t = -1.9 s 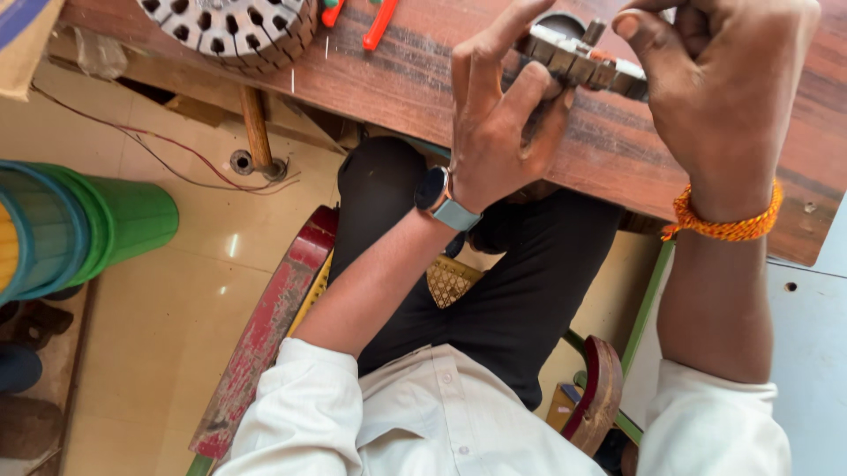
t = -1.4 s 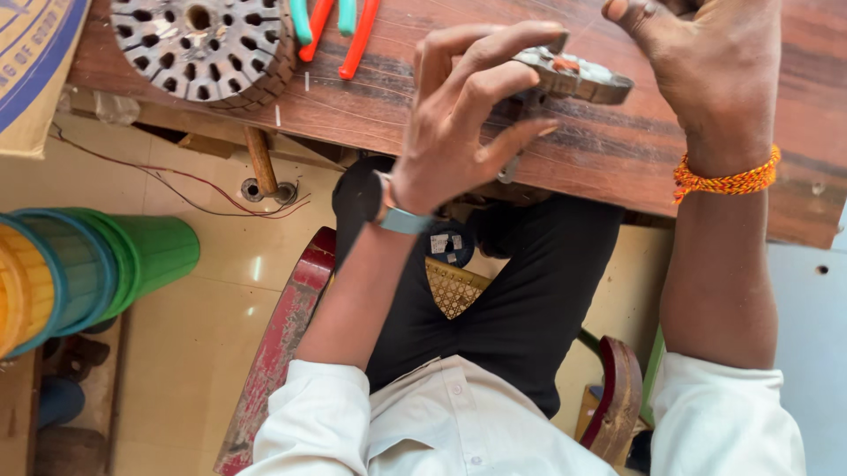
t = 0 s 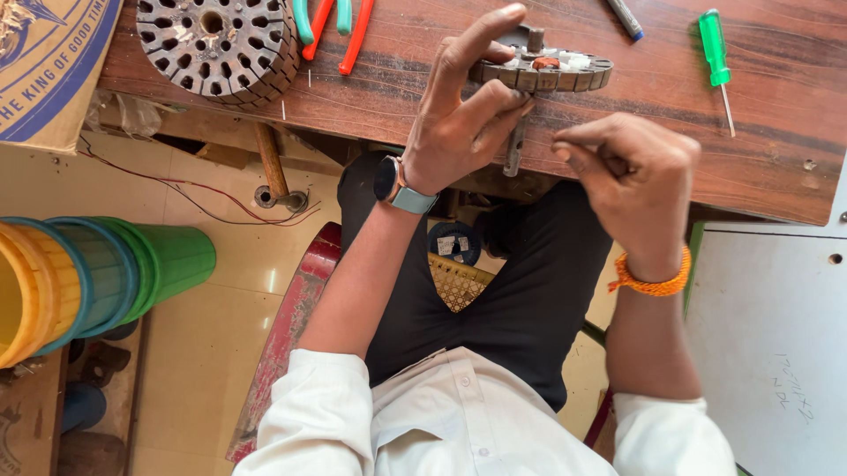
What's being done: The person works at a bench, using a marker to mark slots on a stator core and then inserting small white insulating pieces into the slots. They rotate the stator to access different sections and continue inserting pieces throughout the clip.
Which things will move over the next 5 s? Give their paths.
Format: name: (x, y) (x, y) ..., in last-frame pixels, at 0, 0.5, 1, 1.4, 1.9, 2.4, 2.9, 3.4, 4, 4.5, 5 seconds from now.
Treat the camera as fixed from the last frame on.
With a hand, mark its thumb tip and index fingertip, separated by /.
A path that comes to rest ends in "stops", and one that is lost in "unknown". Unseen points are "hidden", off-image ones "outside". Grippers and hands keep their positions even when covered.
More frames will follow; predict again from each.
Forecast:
stator core with white slot insulation: (545, 71) (547, 71) (573, 75) (573, 77) (566, 50) (562, 41) (570, 36) (565, 29) (575, 35) stops
thin copper wire: (543, 128) (561, 118) (580, 106) (598, 97) (537, 87) hidden hidden hidden hidden hidden hidden
left hand: (534, 100)/(515, 101) (530, 94)/(515, 101) (552, 95)/(562, 55) (539, 98)/(555, 58) (534, 67)/(548, 16) (511, 53)/(539, 12) (524, 89)/(529, 75) (553, 57)/(535, 56) (569, 58)/(545, 60) (564, 57)/(541, 58) (546, 64)/outside
right hand: (562, 139)/(566, 134) (582, 31)/(599, 37) (616, 17)/(621, 10) (613, 101)/(628, 94) (549, 98)/(548, 95) (542, 108)/(535, 106) (562, 133)/(551, 132) (630, 2)/(626, 9) outside/(669, 17) outside/(700, 9) outside

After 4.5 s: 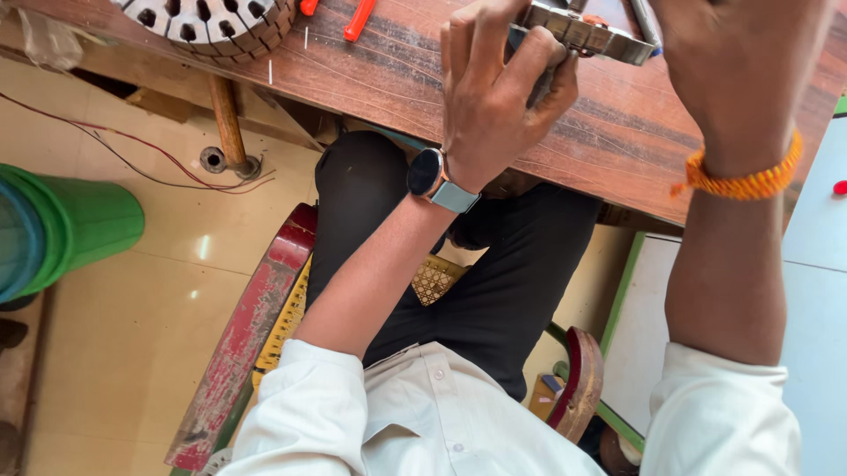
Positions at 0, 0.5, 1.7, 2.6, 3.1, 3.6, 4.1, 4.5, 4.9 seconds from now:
stator core with white slot insulation: (588, 34) (583, 39) (538, 18) (483, 47) (468, 58) (512, 54) (510, 50) (540, 54) (557, 54)
left hand: (569, 56)/(549, 53) (549, 59)/outside (515, 29)/outside (443, 72)/(477, 58) (434, 107)/(455, 84) (480, 93)/(499, 74) (505, 81)/(496, 82) (533, 74)/(519, 79) (543, 89)/(538, 34)
right hand: (684, 4)/(696, 29) outside (502, 74)/(499, 70) (439, 110)/(445, 97) (435, 124)/(439, 114) (466, 115)/(472, 108) (560, 61)/(561, 63) (587, 30)/(597, 36) outside

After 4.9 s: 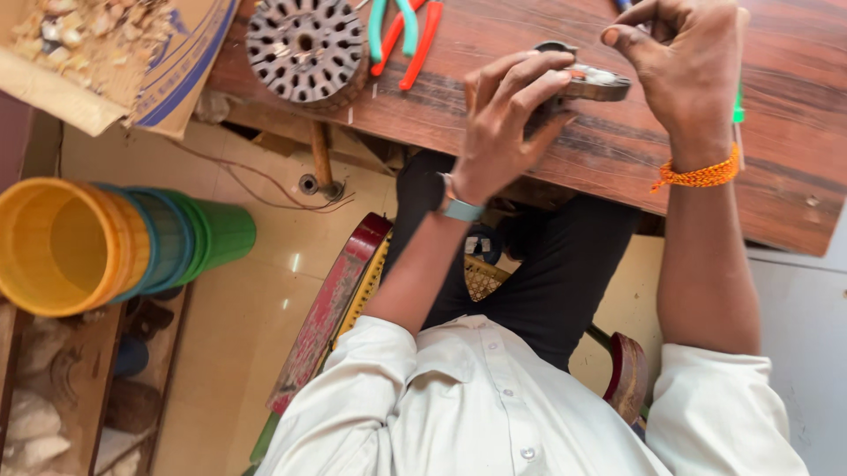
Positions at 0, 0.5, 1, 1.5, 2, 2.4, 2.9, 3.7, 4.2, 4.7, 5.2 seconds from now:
thin copper wire: hidden (591, 93) hidden hidden hidden hidden (617, 90) hidden hidden hidden hidden
left hand: (578, 113)/(565, 70) (549, 95)/(572, 61) (551, 96)/(574, 65) (549, 100)/(538, 105) (572, 90)/(561, 92) (599, 108)/(594, 58) (580, 106)/(589, 64) (558, 134)/(569, 113) (572, 128)/(562, 117) (567, 108)/(551, 109) (577, 93)/(568, 96)
right hand: (606, 26)/(619, 23) (599, 96)/(608, 92) (555, 127)/(561, 125) (576, 135)/(580, 131) (597, 44)/(602, 46) (598, 24)/(602, 20) (629, 88)/(636, 88) (546, 156)/(551, 155) (554, 170)/(559, 164) (586, 143)/(585, 137) (605, 43)/(610, 43)

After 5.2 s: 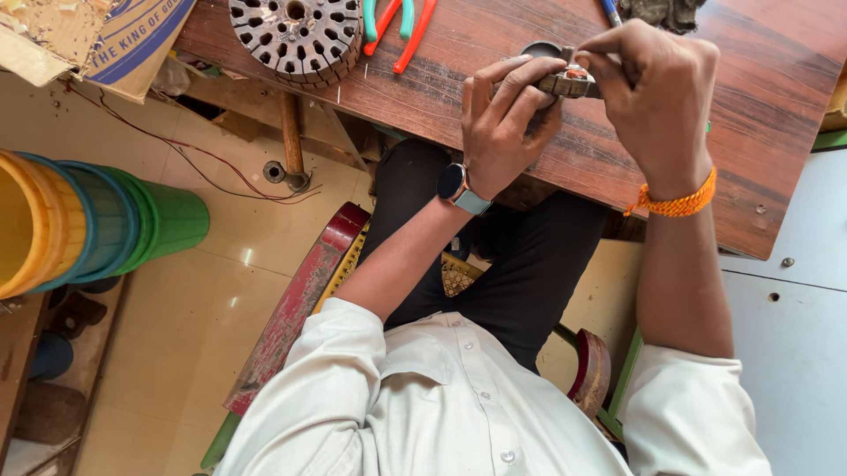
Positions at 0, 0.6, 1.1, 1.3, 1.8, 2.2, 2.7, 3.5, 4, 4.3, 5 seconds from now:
stator core with white slot insulation: (569, 82) (590, 85) (576, 89) (577, 87) (567, 84) (558, 83) (574, 89) (582, 86) (590, 79) (597, 81) (568, 87)
thin copper wire: hidden hidden (591, 115) hidden hidden hidden (582, 73) (590, 69) hidden hidden hidden
left hand: (557, 96)/(549, 98) (577, 110)/(593, 69) (561, 112)/(573, 72) (553, 105)/(576, 74) (545, 115)/(532, 111) (551, 100)/(541, 101) (565, 109)/(558, 108) (568, 104)/(561, 104) (577, 99)/(571, 88) (584, 103)/(599, 62) (556, 110)/(578, 66)
right hand: (589, 48)/(593, 49) (639, 32)/(645, 23) (599, 122)/(606, 121) (555, 139)/(560, 140) (549, 154)/(554, 147) (588, 76)/(597, 86) (603, 58)/(603, 58) (609, 51)/(618, 54) (590, 26)/(599, 24) (621, 23)/(631, 20) (552, 132)/(559, 140)

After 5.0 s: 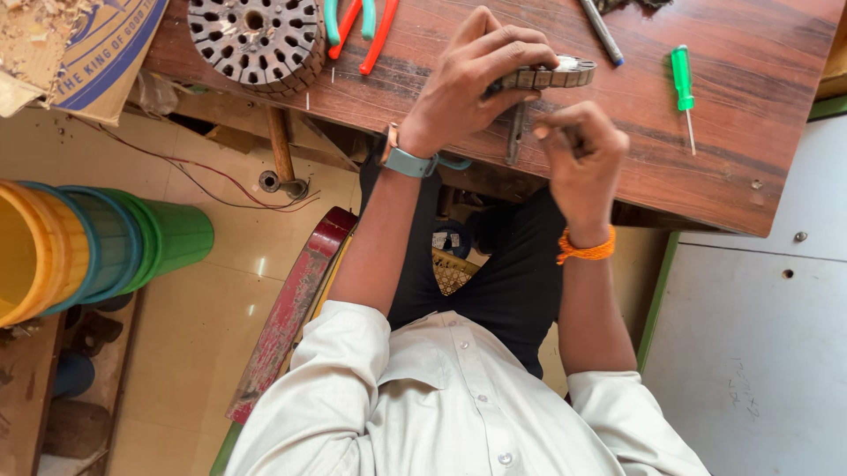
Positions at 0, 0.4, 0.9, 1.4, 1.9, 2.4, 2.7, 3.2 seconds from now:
thin copper wire: hidden hidden hidden (556, 48) (563, 70) (570, 91) (567, 93) hidden
left hand: (539, 99)/(555, 51) (516, 100)/(537, 81) (531, 105)/(521, 100) (538, 90)/(526, 96) (553, 108)/(541, 60) (535, 103)/(547, 60) (541, 100)/(552, 56) (532, 90)/(543, 52)
right hand: (538, 121)/(546, 129) (507, 136)/(514, 137) (538, 137)/(540, 131) (575, 29)/(575, 34) (589, 9)/(589, 7) (575, 95)/(582, 96) (573, 98)/(583, 97) (528, 128)/(532, 128)

